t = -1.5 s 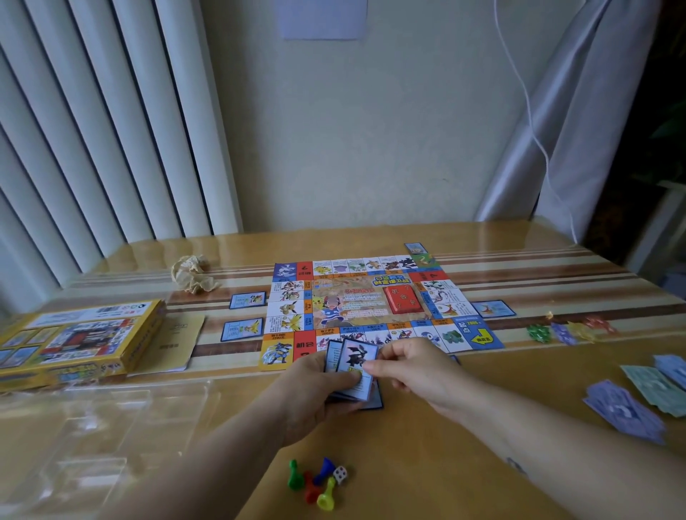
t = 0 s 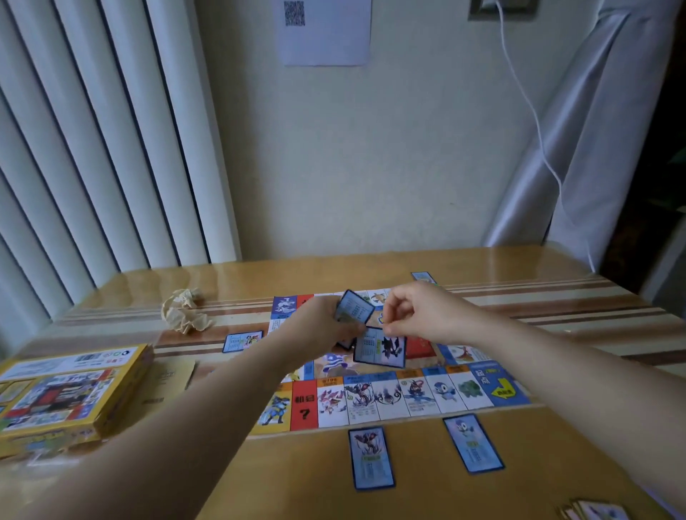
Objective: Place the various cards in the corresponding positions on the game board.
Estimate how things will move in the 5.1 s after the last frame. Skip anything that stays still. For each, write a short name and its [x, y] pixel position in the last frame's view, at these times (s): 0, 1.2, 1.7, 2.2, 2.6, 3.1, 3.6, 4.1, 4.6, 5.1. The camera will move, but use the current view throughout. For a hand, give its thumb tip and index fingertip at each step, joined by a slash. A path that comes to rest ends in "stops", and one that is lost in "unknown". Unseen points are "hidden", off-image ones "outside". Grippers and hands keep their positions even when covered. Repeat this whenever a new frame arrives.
blue card with black creature: [381, 348] [403, 274] [403, 277] stops
blue card with serpent creature: [355, 309] [339, 298] [340, 297] [356, 294] [364, 358] [372, 444] [373, 472] [385, 441] [382, 448] [494, 315]
blue card with crescent-winged creature: hidden hidden hidden hidden hidden hidden [362, 449] [368, 413] [356, 410] [367, 350]
blue card with pale creature: hidden hidden hidden hidden hidden hidden [345, 442] [339, 410] [328, 409] [343, 348]
left hand: [362, 327]/[359, 323] [339, 293]/[345, 294] [342, 293]/[346, 292] [362, 295]/[372, 291] [372, 363]/[391, 358] [379, 458]/[378, 442] [368, 471]/[370, 469] [365, 426]/[372, 423] [354, 436]/[359, 421] [374, 370]/[371, 351]
right hand: [378, 334]/[384, 324] [410, 270]/[407, 271] [414, 265]/[411, 267] [406, 254]/[401, 256] [364, 347]/[374, 336] [371, 446]/[384, 426] [381, 479]/[388, 454] [396, 448]/[398, 436] [390, 460]/[389, 437] [503, 314]/[506, 301]

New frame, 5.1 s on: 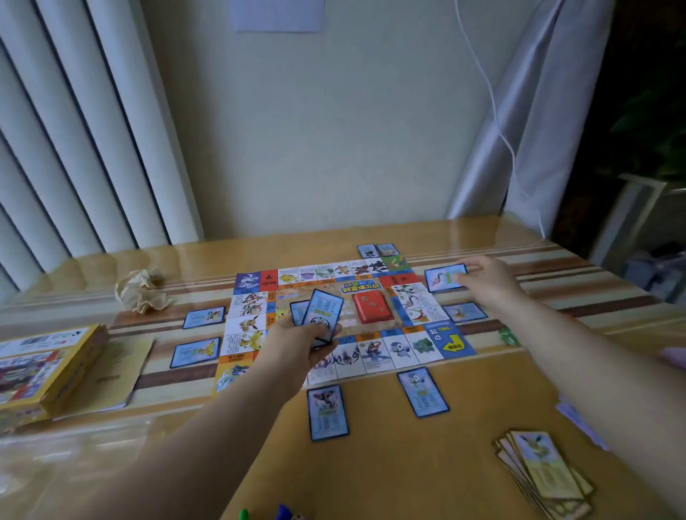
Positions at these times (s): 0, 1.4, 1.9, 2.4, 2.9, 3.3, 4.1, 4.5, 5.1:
blue card with serpent creature: [446, 278] [451, 297] stops
blue card with crescent-winged creature: [323, 314] [352, 307] [352, 308] [351, 317] [351, 343] [331, 319] [368, 408] [361, 403] [357, 405]
blue card with pale creature: [299, 313] [332, 304] [330, 306] [329, 314] [325, 355] [281, 293] [308, 442] [321, 451] [326, 444]
left hand: [330, 332]/[327, 315] [360, 316]/[357, 309] [359, 320]/[355, 312] [359, 328]/[357, 319] [332, 336]/[349, 340] [308, 306]/[307, 295] [313, 433]/[341, 407] [306, 449]/[344, 411] [310, 442]/[345, 409]
right hand: [453, 275]/[457, 264] [457, 282]/[463, 271] [459, 310]/[470, 298] [438, 277]/[445, 264] [360, 331]/[350, 311] [342, 305]/[337, 299] [365, 402]/[372, 399] [359, 389]/[365, 390] [359, 385]/[362, 388]

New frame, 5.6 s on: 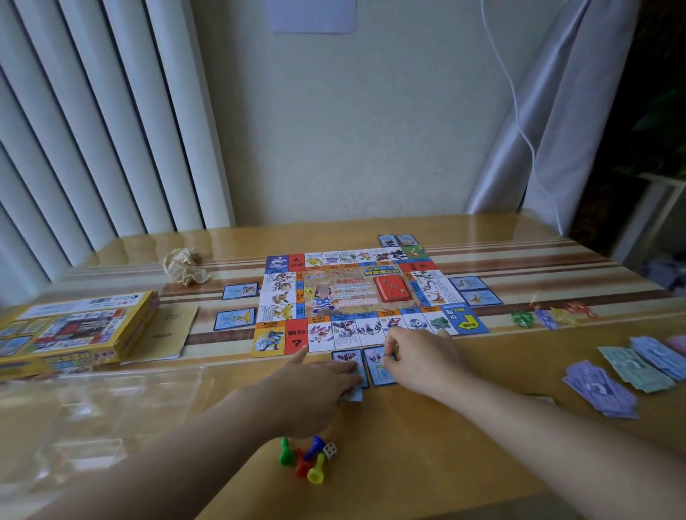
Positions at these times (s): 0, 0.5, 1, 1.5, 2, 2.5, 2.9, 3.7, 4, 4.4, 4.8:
blue card with pale creature: [353, 395] [354, 394] [353, 384] [348, 338] [353, 322] [367, 347] [387, 306] [322, 261] [345, 275] [382, 285] [424, 285]
left hand: [336, 393]/[369, 369] [340, 393]/[369, 366] [342, 381]/[369, 362] [365, 370]/[390, 345] [336, 327]/[335, 321] [351, 324]/[350, 321] [330, 318]/[334, 316] [219, 297]/[228, 289] [247, 312]/[258, 307] [304, 331]/[318, 323] [357, 373]/[383, 355]
right hand: [380, 348]/[385, 351] [386, 384]/[371, 350] [380, 380]/[369, 347] [362, 300]/[355, 308] [368, 325]/[357, 299] [364, 349]/[370, 344] [385, 305]/[387, 305] [324, 262]/[325, 261] [348, 277]/[347, 271] [385, 289]/[385, 279] [424, 289]/[419, 259]

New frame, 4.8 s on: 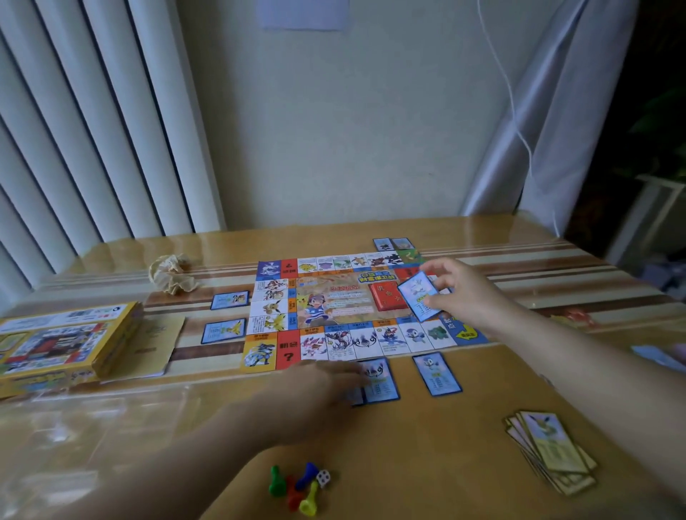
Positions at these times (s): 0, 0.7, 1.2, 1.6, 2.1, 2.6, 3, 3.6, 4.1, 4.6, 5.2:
blue card with pale creature: [422, 296] [269, 249] [266, 238] [268, 252] stops
stack of yellow cards: [550, 449] [550, 449] [550, 449] [550, 449] [550, 449] [550, 449] [550, 449] [539, 446] [522, 424] [374, 372] [367, 421]
yellow Eevee card: [553, 442] [553, 442] [553, 442] [553, 442] [553, 442] [553, 442] [553, 442] [539, 439] [520, 412] [375, 357] hidden
left hand: [353, 390]/[380, 370] [260, 261]/[265, 263] [240, 271]/[247, 259] [247, 292]/[258, 279] [254, 268]/[261, 255] [422, 355]/[426, 334] [509, 453]/[505, 444] [525, 480]/[527, 459] [511, 474]/[520, 453] [390, 359]/[421, 354] [390, 422]/[417, 408]
right hand: [422, 300]/[417, 268] [278, 257]/[287, 241] [274, 233]/[270, 233] [275, 247]/[272, 248] [278, 225]/[274, 229] [458, 366]/[457, 358] [553, 453]/[547, 396] [535, 453]/[543, 421] [521, 427]/[508, 396] [380, 382]/[368, 310] [347, 467]/[318, 355]

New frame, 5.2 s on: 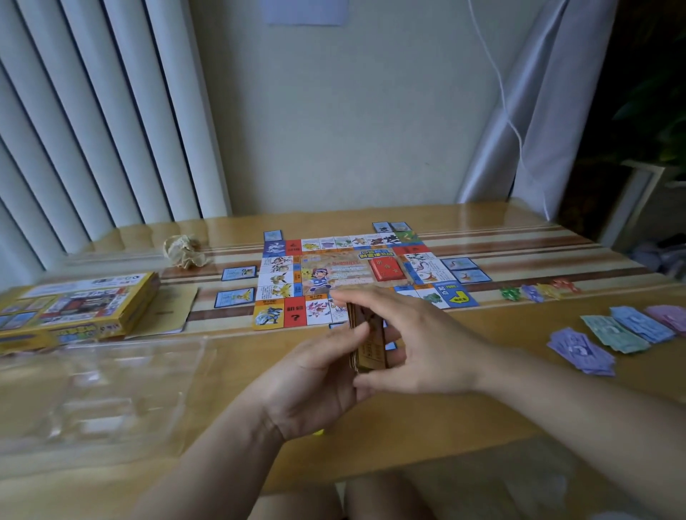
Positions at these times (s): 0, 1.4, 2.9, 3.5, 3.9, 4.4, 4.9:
stack of yellow cards: [367, 338] [269, 308] [228, 309] [227, 304] [231, 300] [216, 251] [259, 274]
yellow Eevee card: hidden [273, 304] [235, 279] [239, 283] stops
yellow card with blue creature: hidden hidden hidden hidden hidden [219, 253] [270, 272]
left hand: [386, 329]/[409, 329] [278, 300]/[297, 300] [213, 309]/[247, 289] [214, 304]/[246, 284] [217, 303]/[247, 283] [225, 256]/[238, 256] [287, 275]/[295, 270]
right hand: [349, 380]/[324, 288] [274, 295]/[268, 279] [235, 276]/[238, 270] [255, 256]/[233, 264] [256, 264]/[239, 268] [264, 210]/[247, 212] [261, 257]/[281, 259]

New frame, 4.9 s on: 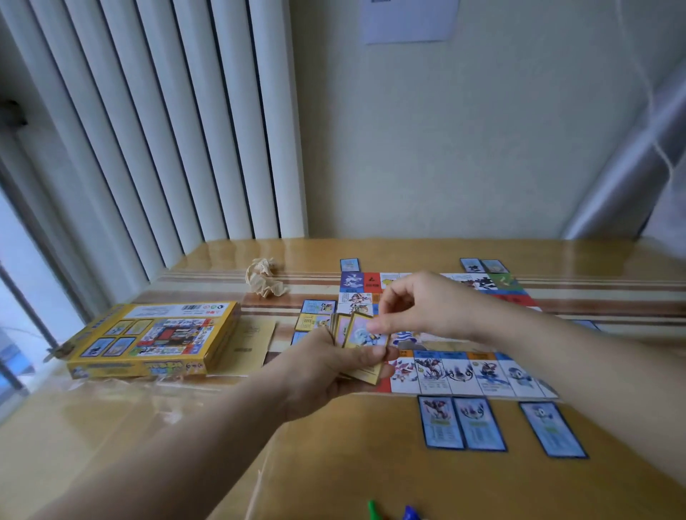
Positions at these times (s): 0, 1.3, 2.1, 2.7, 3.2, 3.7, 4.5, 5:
stack of yellow cards: [355, 350] [363, 374] [307, 320] [301, 336] [280, 343] [288, 340] [370, 345] [437, 296]
yellow card with blue creature: [366, 345] [411, 395] [461, 336] [398, 368] [336, 418] [340, 416] [348, 414] [348, 414]
yellow card with green creature: hidden [365, 371] [308, 319] [302, 335] [281, 343] [289, 340] [375, 345] [457, 292]
left hand: [386, 353]/[394, 344] [394, 386]/[387, 384] [322, 318]/[326, 320] [316, 343]/[322, 339] [302, 346]/[303, 340] [311, 344]/[313, 339] [379, 349]/[399, 332] [464, 295]/[465, 282]
right hand: [358, 328]/[378, 328] [420, 384]/[419, 394] [459, 340]/[455, 340] [403, 367]/[397, 343] [326, 406]/[335, 387] [327, 397]/[343, 380] [404, 304]/[403, 310] [459, 277]/[474, 283]

